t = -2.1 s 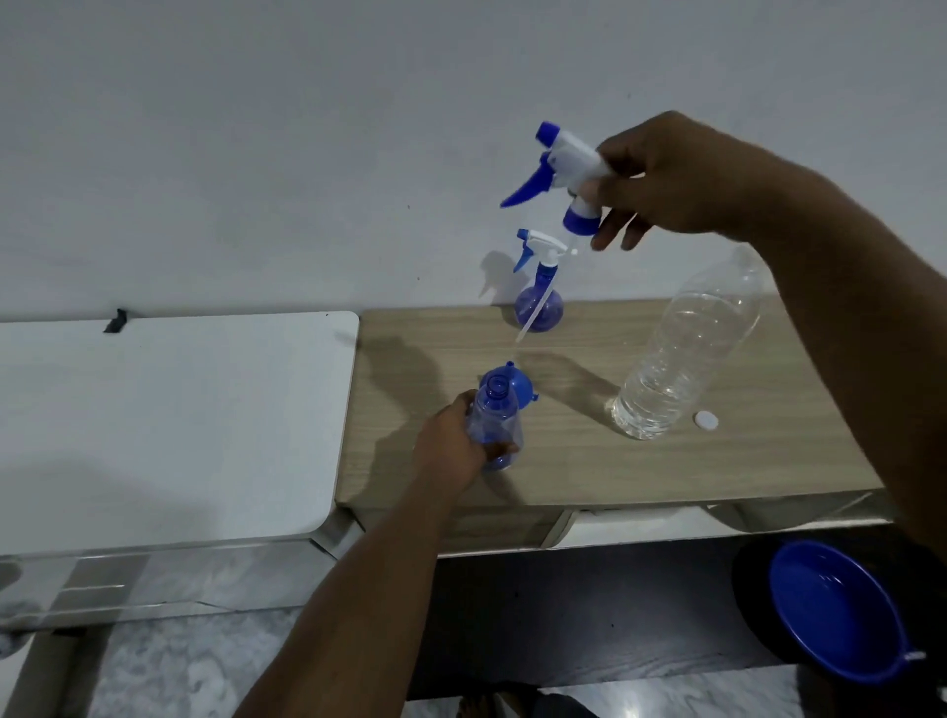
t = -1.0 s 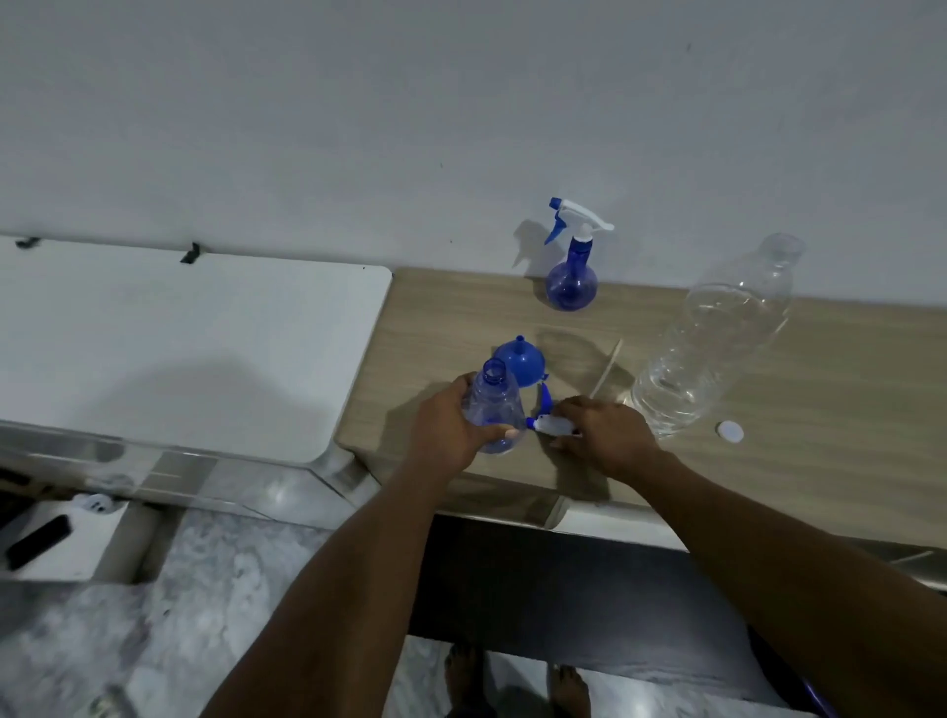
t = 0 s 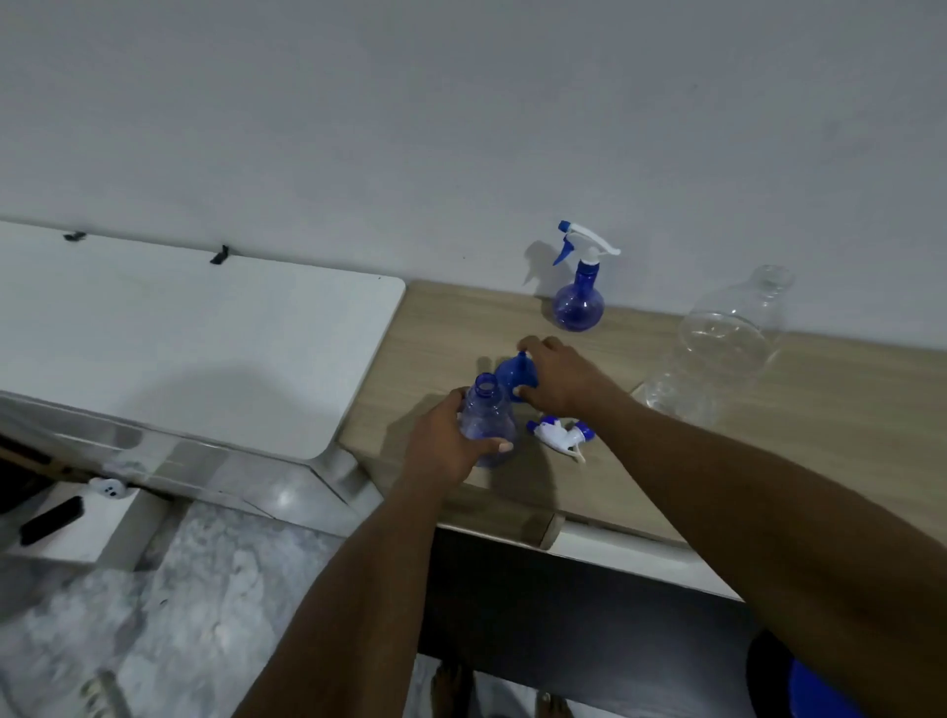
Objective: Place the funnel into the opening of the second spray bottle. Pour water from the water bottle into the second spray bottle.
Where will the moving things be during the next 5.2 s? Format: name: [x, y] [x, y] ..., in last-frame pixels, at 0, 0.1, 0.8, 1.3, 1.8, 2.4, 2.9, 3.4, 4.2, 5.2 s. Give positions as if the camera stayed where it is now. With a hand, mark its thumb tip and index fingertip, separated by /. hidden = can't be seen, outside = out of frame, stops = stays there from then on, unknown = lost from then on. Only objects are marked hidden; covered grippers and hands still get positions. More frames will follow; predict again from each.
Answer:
translucent blue conical spray bottle: [487, 419] [487, 417] [487, 413] [505, 407] [508, 411] [516, 408] stops
blue plastic funnel: [516, 375] [510, 372] [523, 333] [518, 327] [525, 350] stops
large clear plastic water bottle: [716, 355] [716, 355] [716, 355] [716, 355] [716, 355] [716, 355] [693, 362] [658, 353] [692, 385] [703, 384]
left hand: [514, 447]/[482, 396] [507, 442]/[480, 396] [506, 443]/[484, 397] [520, 437]/[496, 389] [520, 429]/[504, 385] [540, 434]/[516, 391] stops
right hand: [519, 392]/[521, 349] [513, 387]/[512, 344] [502, 339]/[523, 297] [500, 350]/[534, 323] [505, 391]/[533, 335] [664, 376]/[736, 393] [647, 352]/[720, 352] [618, 372]/[665, 319] [650, 404]/[669, 337] [661, 407]/[670, 336]

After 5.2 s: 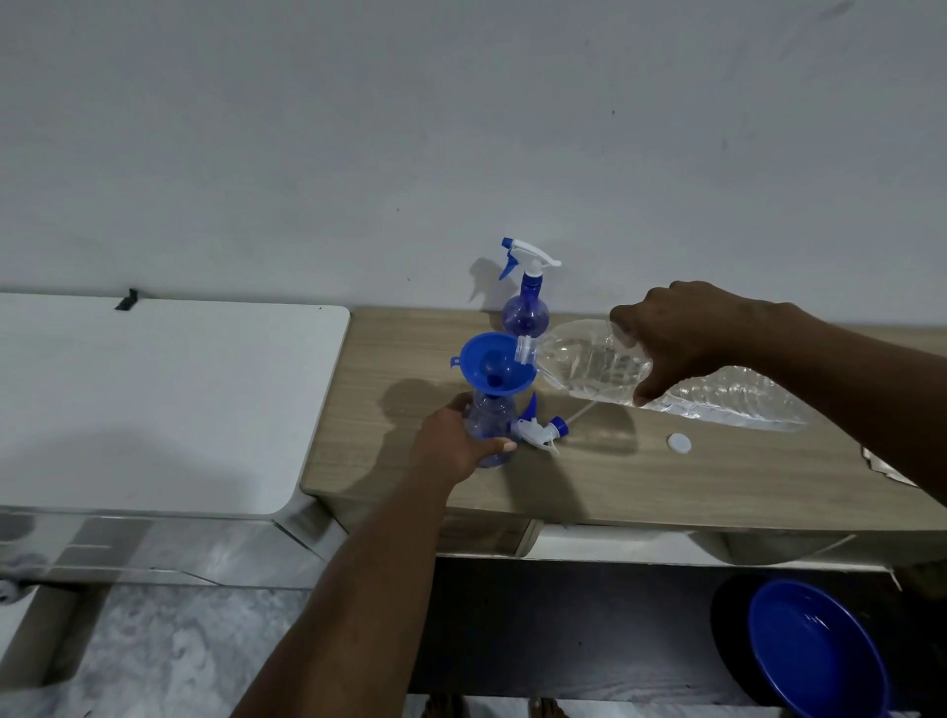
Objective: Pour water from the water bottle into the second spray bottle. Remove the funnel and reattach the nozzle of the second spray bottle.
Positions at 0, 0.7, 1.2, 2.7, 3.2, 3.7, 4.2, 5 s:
translucent blue conical spray bottle: [493, 425] [492, 425] [493, 424] [492, 425] [486, 426] [461, 425] [437, 414] [433, 412]
blue plastic funnel: [496, 364] [496, 364] [496, 364] [496, 364] [496, 364] [450, 357] [479, 320] [476, 390]
large clear plastic water bottle: [661, 378] [666, 372] [672, 368] [632, 358] [627, 349] stops
left hand: [514, 446]/[485, 407] [513, 447]/[484, 404] [515, 447]/[488, 408] [509, 449]/[490, 413] [508, 453]/[484, 412] [474, 442]/[446, 398] [452, 438]/[434, 399] [451, 438]/[430, 396]
right hand: [629, 404]/[625, 337] [632, 401]/[627, 333] [635, 398]/[630, 329] [594, 372]/[652, 344] [609, 368]/[667, 339] [447, 396]/[435, 332] [458, 328]/[466, 291] [479, 396]/[507, 377]

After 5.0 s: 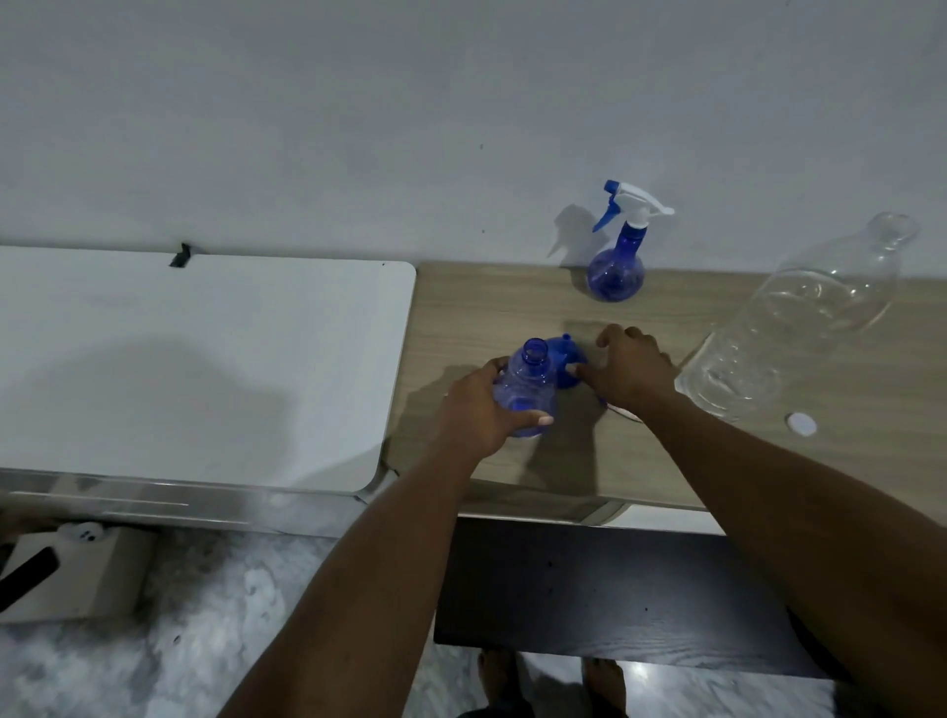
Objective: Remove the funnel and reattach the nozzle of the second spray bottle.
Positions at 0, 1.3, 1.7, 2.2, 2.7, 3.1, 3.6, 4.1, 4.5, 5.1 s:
translucent blue conical spray bottle: [528, 388] [545, 400] [545, 400] [545, 402] [542, 408] [544, 410] [545, 409] [542, 411] [545, 410] [552, 419]
white and blue trigger nozzle with tube: hidden [641, 216] [601, 157] [563, 219] [536, 332] [531, 333] [533, 326] [530, 331] [531, 331] [537, 338]
left hand: [552, 419]/[522, 369] [566, 431]/[537, 379] [571, 437]/[541, 385] [573, 432]/[541, 382] [561, 428]/[535, 393] [568, 429]/[530, 380] [569, 436]/[533, 392] [563, 433]/[536, 395] [570, 434]/[534, 388] [576, 439]/[541, 388]
right hand: [572, 368]/[601, 346] [667, 210]/[653, 202] [635, 130]/[614, 125] [584, 197]/[567, 192] [539, 361]/[533, 319] [536, 364]/[529, 316] [534, 367]/[538, 317] [543, 375]/[540, 327] [538, 368]/[540, 325] [548, 383]/[545, 336]

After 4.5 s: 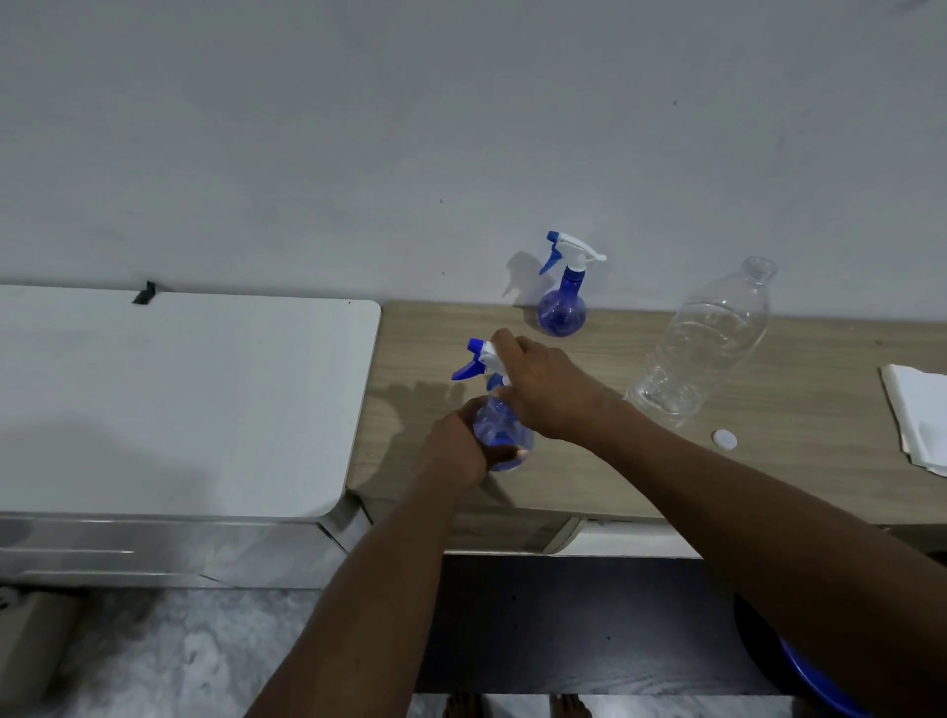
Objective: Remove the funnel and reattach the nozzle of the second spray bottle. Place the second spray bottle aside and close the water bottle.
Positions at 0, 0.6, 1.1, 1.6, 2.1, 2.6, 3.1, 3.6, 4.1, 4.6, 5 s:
translucent blue conical spray bottle: [502, 431] [506, 436] [624, 517] [683, 566] [674, 556] [641, 542] [512, 350] [476, 292] [477, 295] stops
white and blue trigger nozzle with tube: [487, 357] [493, 363] [594, 399] [628, 457] [605, 447] [565, 433] [492, 231] [467, 228] [472, 224] [479, 225] [479, 225]
white bottle cap: [724, 440] [724, 440] [724, 440] [724, 440] [724, 440] [724, 440] [724, 440] [724, 440] [724, 440] [724, 440] [740, 402]
left hand: [525, 451]/[492, 411] [530, 455]/[498, 410] [649, 539]/[615, 499] [463, 487]/[419, 469] [469, 483]/[425, 458] [451, 446]/[414, 423] [436, 351]/[404, 329] [432, 326]/[407, 304] [453, 334]/[426, 309] [562, 411]/[550, 395] [686, 425]/[629, 354]
right hand: [494, 388]/[494, 349] [503, 401]/[498, 358] [573, 428]/[561, 396] [607, 464]/[609, 490] [587, 454]/[580, 455] [548, 433]/[566, 457] [490, 244]/[503, 254] [480, 243]/[474, 233] [484, 235]/[491, 206] [611, 396]/[607, 390] [723, 449]/[719, 436]

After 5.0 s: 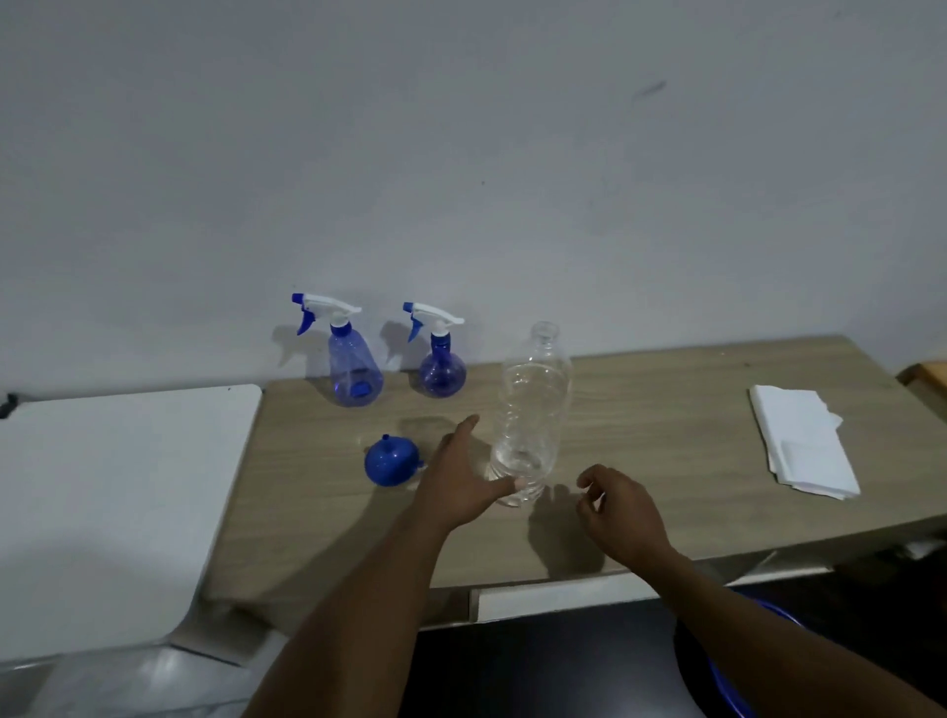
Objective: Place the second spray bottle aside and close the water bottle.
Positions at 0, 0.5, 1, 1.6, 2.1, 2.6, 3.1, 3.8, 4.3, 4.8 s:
blue plastic funnel: [392, 460] [392, 460] [392, 460] [392, 460] [392, 460] [392, 460] [392, 460] [402, 460] [457, 400] [502, 374]
large clear plastic water bottle: [531, 416] [533, 413] [538, 413] [539, 416] [538, 415] [542, 416] [556, 423] [542, 409] [561, 359] [585, 306]
white bottle cap: [598, 448] [598, 392] [599, 324] [558, 325] [560, 326] [562, 327] [557, 325] [551, 323] [578, 268] [595, 231]
left hand: [527, 485]/[479, 416] [558, 453]/[506, 408] [568, 451]/[513, 413] [574, 450]/[515, 414] [572, 453]/[516, 414] [582, 455]/[524, 416] [590, 459]/[532, 422] [390, 463]/[388, 441] [443, 380]/[447, 379] [490, 353]/[490, 351]
right hand: [582, 499]/[579, 486] [603, 491]/[592, 470] [597, 318]/[586, 329] [548, 335]/[538, 320] [535, 334]/[575, 318] [546, 346]/[564, 325] [538, 326]/[567, 324] [518, 332]/[549, 322] [547, 280]/[579, 273] [573, 241]/[589, 230]

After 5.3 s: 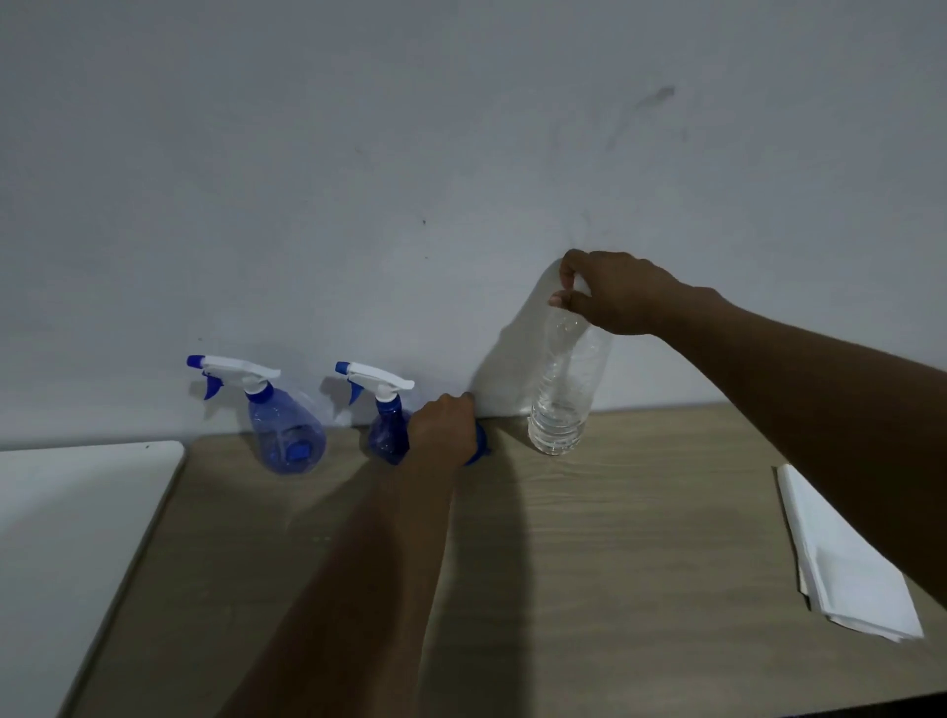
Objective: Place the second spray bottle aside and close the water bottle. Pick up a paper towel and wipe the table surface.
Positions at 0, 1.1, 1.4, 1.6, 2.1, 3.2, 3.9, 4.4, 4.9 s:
white paper towel sheet: [846, 565] [846, 565] [846, 565] [846, 565] [846, 565] [856, 531] [870, 532] [841, 522] [829, 515]
left hand: [459, 425]/[460, 414] [742, 503]/[740, 453] [833, 525]/[823, 473] [880, 545]/[860, 496] [889, 593]/[829, 563] [827, 533]/[846, 524] [835, 510]/[857, 499] [794, 499]/[822, 491] [776, 484]/[799, 474]
right hand: [553, 295]/[573, 286] [877, 508]/[880, 450] [946, 534]/[940, 474] outside outside [860, 613]/[870, 556] [865, 597]/[883, 571] [849, 606]/[860, 551] [824, 603]/[822, 561]

